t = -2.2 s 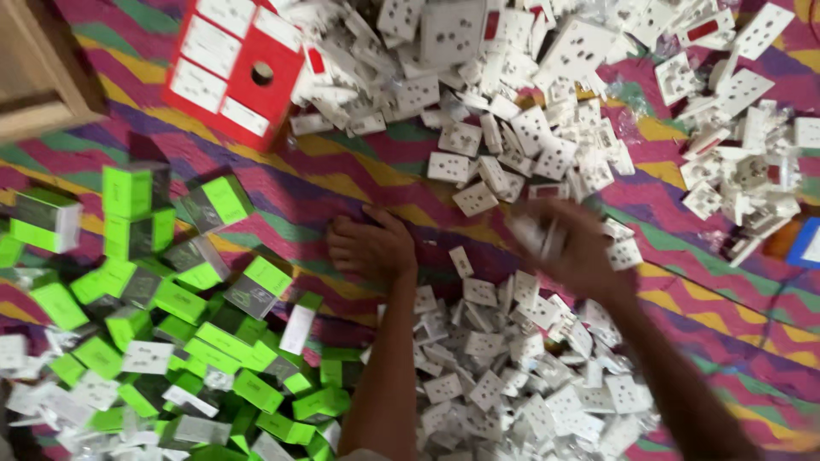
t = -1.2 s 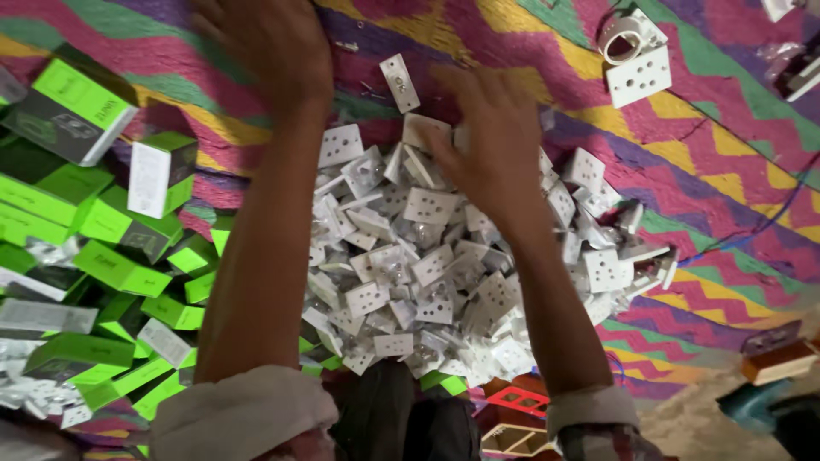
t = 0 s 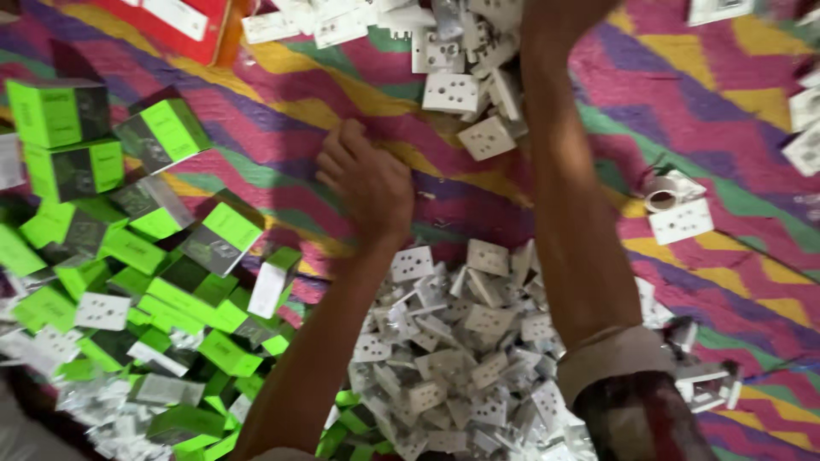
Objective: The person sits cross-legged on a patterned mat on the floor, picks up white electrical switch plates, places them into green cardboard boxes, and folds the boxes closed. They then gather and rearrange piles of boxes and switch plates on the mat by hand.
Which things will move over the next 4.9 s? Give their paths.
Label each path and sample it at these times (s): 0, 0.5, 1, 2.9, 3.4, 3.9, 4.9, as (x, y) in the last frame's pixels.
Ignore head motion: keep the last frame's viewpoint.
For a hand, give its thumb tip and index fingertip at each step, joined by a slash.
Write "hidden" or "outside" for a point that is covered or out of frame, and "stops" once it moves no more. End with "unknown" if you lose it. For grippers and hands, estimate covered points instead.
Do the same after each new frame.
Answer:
left hand: (375, 146)/(354, 121) (375, 144)/(357, 118) (377, 140)/(355, 116) (346, 145)/(332, 119) (355, 140)/(336, 117) (356, 139)/(338, 118) (376, 139)/(355, 117)

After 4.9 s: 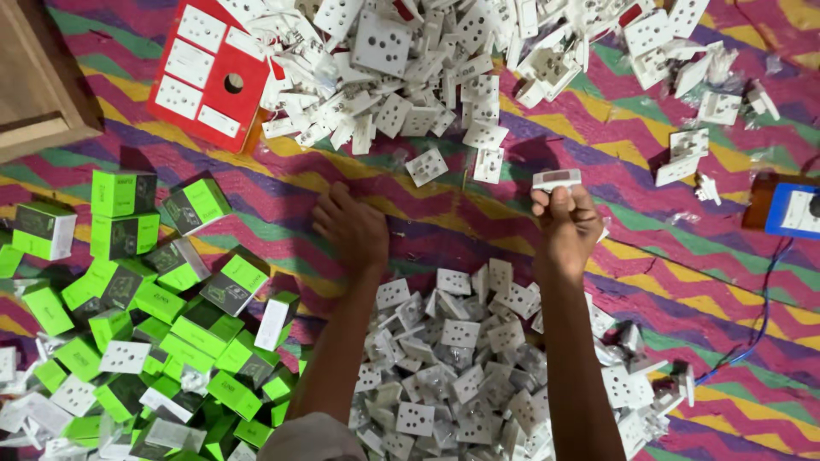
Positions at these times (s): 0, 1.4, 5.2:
right hand: (560, 192)/(557, 190) (608, 235)/(576, 194) (501, 34)/(558, 7)

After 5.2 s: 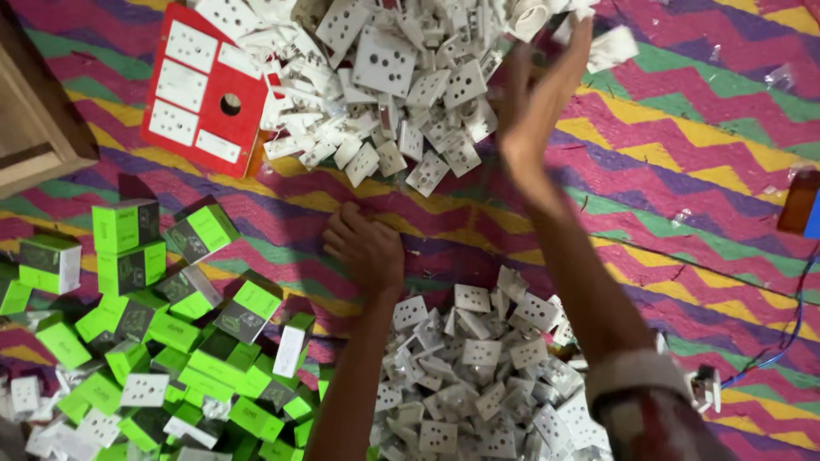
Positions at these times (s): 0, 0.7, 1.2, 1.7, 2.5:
heap of loose white switch plates: (397, 83) (404, 69) (403, 71) (391, 61) (375, 74)
right hand: (520, 35)/(584, 2) (348, 59)/(388, 16) (373, 66)/(403, 14) (339, 34)/(356, 22) (439, 8)/(424, 12)

